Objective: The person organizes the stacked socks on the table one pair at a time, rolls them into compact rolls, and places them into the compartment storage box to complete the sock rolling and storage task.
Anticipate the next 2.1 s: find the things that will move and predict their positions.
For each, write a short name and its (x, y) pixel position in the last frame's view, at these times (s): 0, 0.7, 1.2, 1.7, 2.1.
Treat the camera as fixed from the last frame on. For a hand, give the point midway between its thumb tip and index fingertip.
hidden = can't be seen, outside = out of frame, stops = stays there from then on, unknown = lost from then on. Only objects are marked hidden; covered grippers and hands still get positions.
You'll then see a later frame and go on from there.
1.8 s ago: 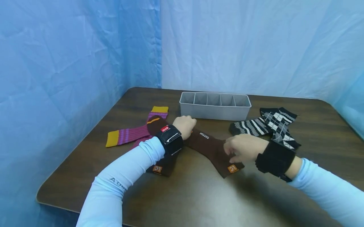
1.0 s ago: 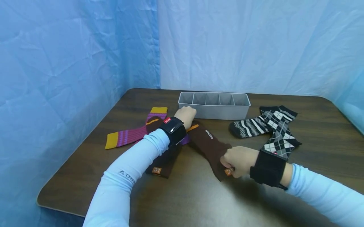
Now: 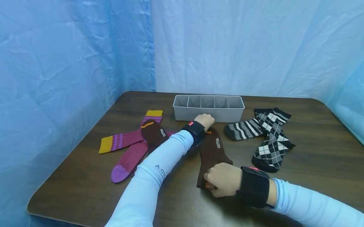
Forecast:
left hand: (207, 127) (209, 132) (210, 130) (208, 130) (168, 157)
right hand: (210, 186) (208, 182) (209, 182) (211, 182) (208, 169)

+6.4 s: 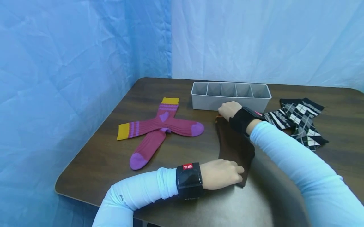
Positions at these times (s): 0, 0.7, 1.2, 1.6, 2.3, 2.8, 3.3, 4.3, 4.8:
brown sock with orange logo: (234, 147) (237, 148) (235, 143) (235, 143) (233, 144) (229, 145) (227, 143) (229, 145) (228, 146)
left hand: (233, 182) (226, 166) (224, 179) (224, 174) (224, 172) (224, 175) (224, 173) (222, 170) (222, 165)
right hand: (224, 115) (230, 131) (237, 183) (241, 190) (236, 179) (236, 179) (238, 176) (238, 176) (236, 171)

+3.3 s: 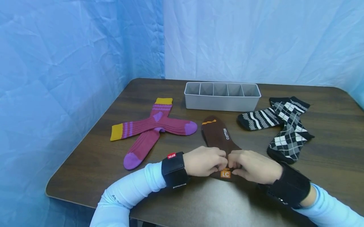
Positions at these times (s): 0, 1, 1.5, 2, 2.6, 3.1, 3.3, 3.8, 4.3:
brown sock with orange logo: (220, 141) (222, 143) (221, 144) (223, 146) (224, 149) (222, 151) (221, 151) (220, 150) (222, 156)
left hand: (217, 169) (215, 167) (215, 162) (218, 167) (216, 166) (214, 163) (212, 161) (211, 155) (211, 162)
right hand: (231, 172) (231, 172) (229, 167) (231, 165) (232, 176) (230, 169) (226, 165) (227, 160) (225, 171)

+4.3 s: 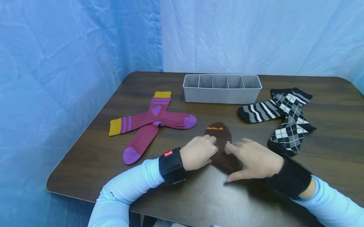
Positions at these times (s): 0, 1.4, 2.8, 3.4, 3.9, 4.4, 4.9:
brown sock with orange logo: (222, 150) (220, 147) (222, 157) (225, 157) (226, 152) (221, 147) (221, 143)
left hand: (211, 156) (216, 147) (214, 155) (220, 153) (216, 146) (214, 147) (215, 141)
right hand: (224, 166) (226, 150) (224, 158) (226, 153) (222, 151) (222, 149) (225, 144)

